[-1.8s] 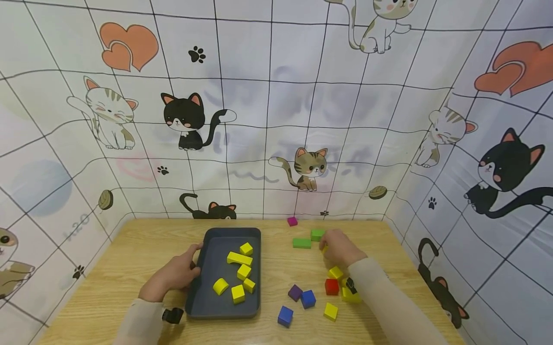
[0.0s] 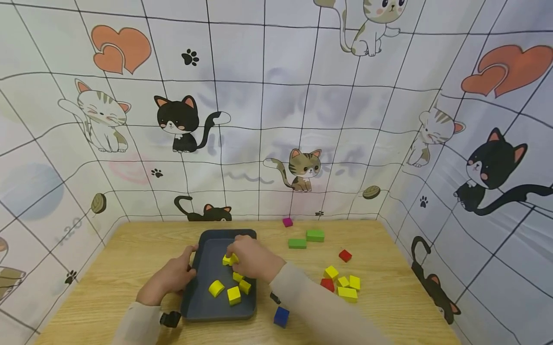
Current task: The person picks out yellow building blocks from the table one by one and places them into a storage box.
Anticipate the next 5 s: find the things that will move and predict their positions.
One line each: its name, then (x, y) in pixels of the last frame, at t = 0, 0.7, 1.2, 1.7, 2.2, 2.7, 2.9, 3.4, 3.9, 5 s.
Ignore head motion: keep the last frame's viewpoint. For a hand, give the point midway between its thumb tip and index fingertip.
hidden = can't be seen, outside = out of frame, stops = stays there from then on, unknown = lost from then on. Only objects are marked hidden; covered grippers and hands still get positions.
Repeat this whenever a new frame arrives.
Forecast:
yellow cube block: (227, 260) (226, 273) stops
yellow cube block: (331, 272) (331, 272) (331, 272) (331, 272) (331, 272) (329, 269) (329, 269) (328, 268) (317, 263) (221, 294)
right hand: (234, 264) (228, 272) (247, 267) (288, 263) (324, 270) (328, 272) (328, 272) (327, 272) (316, 266) (220, 298)

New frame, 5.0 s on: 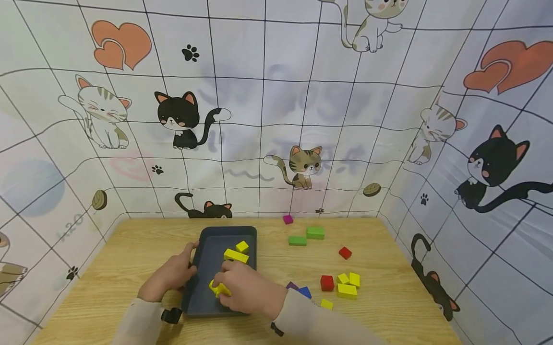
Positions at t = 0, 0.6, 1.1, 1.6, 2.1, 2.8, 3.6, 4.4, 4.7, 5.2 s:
yellow cube block: (221, 290) (217, 303) stops
yellow cube block: (327, 305) (327, 305) (326, 305) (326, 306) (326, 306) (324, 306) (300, 294) (250, 293) (246, 297) (238, 305)
right hand: (220, 294) (218, 302) (250, 300) (305, 303) (324, 312) (324, 312) (300, 299) (251, 298) (246, 302) (251, 302)

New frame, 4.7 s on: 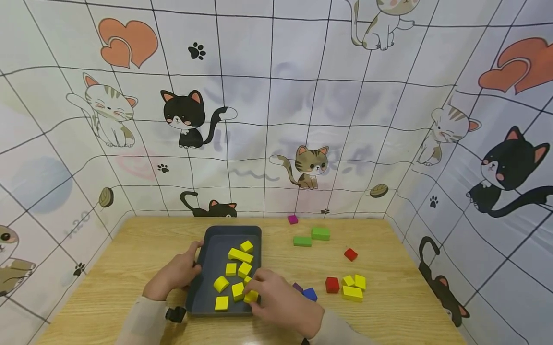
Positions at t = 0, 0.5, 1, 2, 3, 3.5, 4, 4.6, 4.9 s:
yellow cube block: (251, 297) (243, 305) stops
yellow rectangular block: (353, 293) (353, 293) (353, 293) (351, 293) (346, 291) (346, 289) (340, 284) (296, 268) (270, 263)
right hand: (250, 303) (255, 303) (286, 297) (348, 298) (343, 294) (343, 292) (337, 287) (295, 271) (269, 265)

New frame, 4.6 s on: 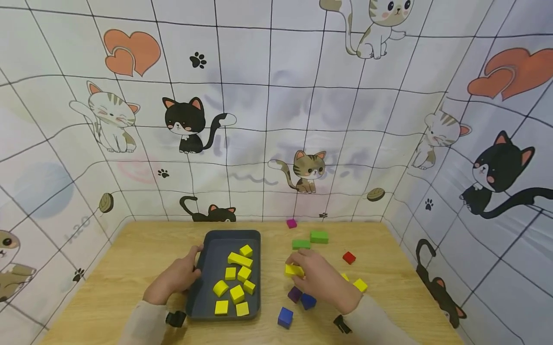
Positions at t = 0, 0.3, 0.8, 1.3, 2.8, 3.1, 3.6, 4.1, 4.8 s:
yellow rectangular block: (295, 271) (269, 266) (229, 263) (209, 268) (210, 272) stops
small yellow cube block: (345, 277) (345, 277) (345, 277) (345, 277) hidden hidden (341, 276) (338, 274) (307, 253)
right hand: (294, 274) (268, 269) (230, 265) (212, 269) (319, 264) (336, 274) (339, 279) (337, 276) (307, 257)

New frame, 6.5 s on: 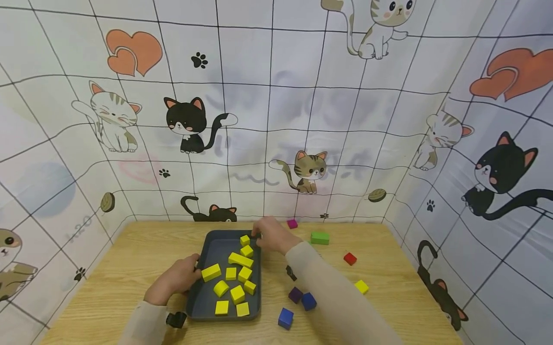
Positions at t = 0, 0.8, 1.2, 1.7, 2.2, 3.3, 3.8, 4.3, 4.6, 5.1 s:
yellow cube block: (362, 287) (362, 287) (362, 287) (362, 287) (358, 284) (347, 275) (308, 257) (275, 243) (254, 241) (226, 244)
right hand: (258, 239) (304, 257) (337, 270) (354, 285) (356, 287) (345, 278) (308, 261) (274, 247) (255, 245) (228, 247)

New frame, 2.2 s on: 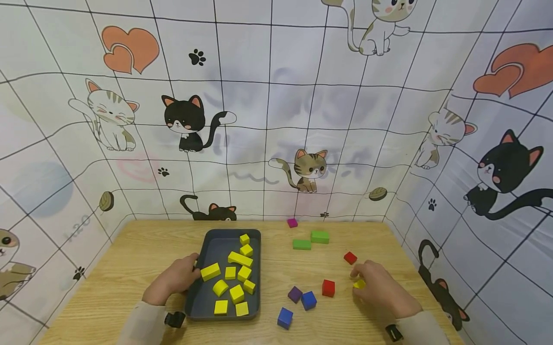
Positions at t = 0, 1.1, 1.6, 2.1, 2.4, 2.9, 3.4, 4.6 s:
yellow cube block: (359, 284) (347, 274) (308, 256) (274, 242) (254, 241) (225, 243) (220, 248) (225, 253)
right hand: (356, 286) (346, 277) (308, 260) (274, 247) (254, 245) (227, 246) (222, 251) (266, 246)

